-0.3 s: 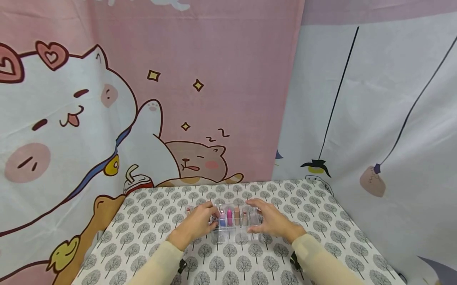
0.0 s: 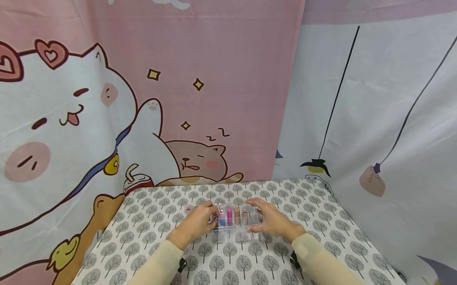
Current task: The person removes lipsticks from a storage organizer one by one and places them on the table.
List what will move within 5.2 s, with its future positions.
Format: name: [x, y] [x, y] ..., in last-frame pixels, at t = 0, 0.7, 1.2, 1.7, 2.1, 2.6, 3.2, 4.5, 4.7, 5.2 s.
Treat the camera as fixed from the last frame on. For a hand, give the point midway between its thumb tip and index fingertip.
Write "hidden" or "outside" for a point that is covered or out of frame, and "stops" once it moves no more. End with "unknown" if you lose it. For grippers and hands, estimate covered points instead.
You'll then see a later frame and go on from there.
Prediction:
black lipstick: [216, 222] [216, 222] [216, 218] [215, 212] [209, 209] [197, 211] [184, 214] stops
left hand: [222, 221] [222, 216] [221, 210] [221, 208] [215, 208] [200, 212] [188, 214] [184, 211] stops

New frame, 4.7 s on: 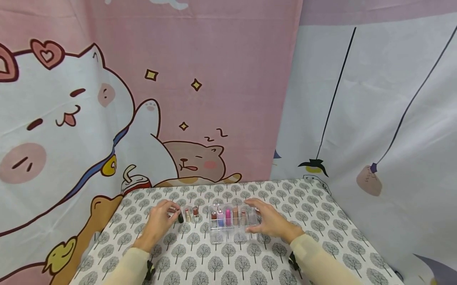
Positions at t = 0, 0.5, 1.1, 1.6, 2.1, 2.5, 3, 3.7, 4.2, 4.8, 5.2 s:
left hand: [183, 212] [184, 212] [184, 211] [188, 208] [193, 209] [203, 209] [212, 211] [221, 214] stops

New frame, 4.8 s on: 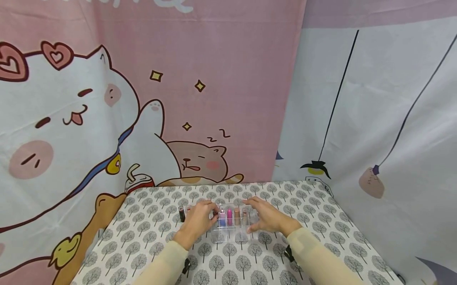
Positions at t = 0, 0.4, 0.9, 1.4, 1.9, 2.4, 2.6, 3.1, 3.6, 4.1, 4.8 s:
reddish-brown lipstick with clear cap: [216, 214] [215, 214] [216, 214] [215, 213] [216, 212] [215, 210] [215, 209] [214, 205] [211, 204] [204, 204] [191, 208]
left hand: [222, 216] [222, 216] [223, 216] [223, 215] [223, 214] [222, 210] [221, 208] [221, 205] [217, 203] [210, 202] [197, 205]

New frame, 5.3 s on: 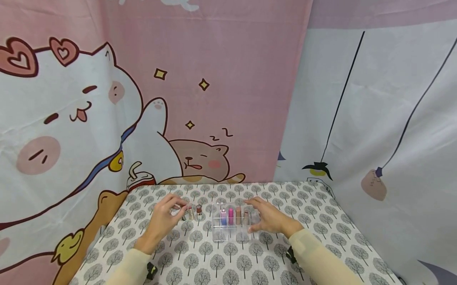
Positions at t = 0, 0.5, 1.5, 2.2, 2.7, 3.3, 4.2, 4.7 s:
reddish-brown lipstick with clear cap: [186, 209] [180, 211] [175, 214] stops
left hand: [191, 207] [185, 210] [180, 210] [182, 209] [181, 209] [182, 205] [202, 202] [214, 204]

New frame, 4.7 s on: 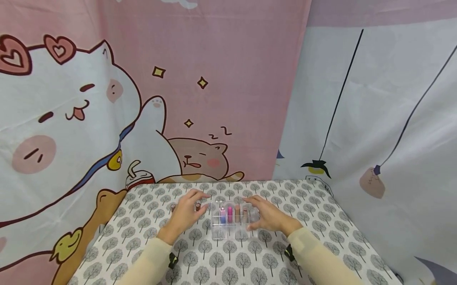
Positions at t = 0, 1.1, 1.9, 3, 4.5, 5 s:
left hand: [213, 202] [228, 208] [230, 210] [231, 211] [230, 204] [228, 202]

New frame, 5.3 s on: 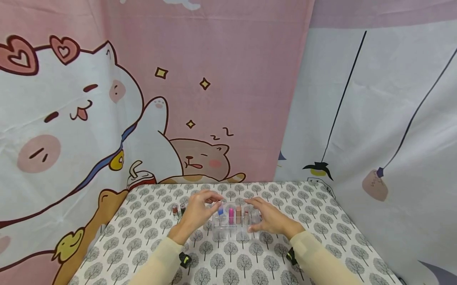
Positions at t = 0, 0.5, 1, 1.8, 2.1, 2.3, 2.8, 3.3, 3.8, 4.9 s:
pink and blue lipstick: [221, 207] [214, 207] [206, 206] [198, 216] [198, 219] [198, 222] [197, 224] [197, 225] [197, 224] hidden
left hand: [227, 203] [219, 202] [212, 202] [204, 212] [204, 215] [204, 217] [203, 219] [202, 217] [205, 214] [229, 210]

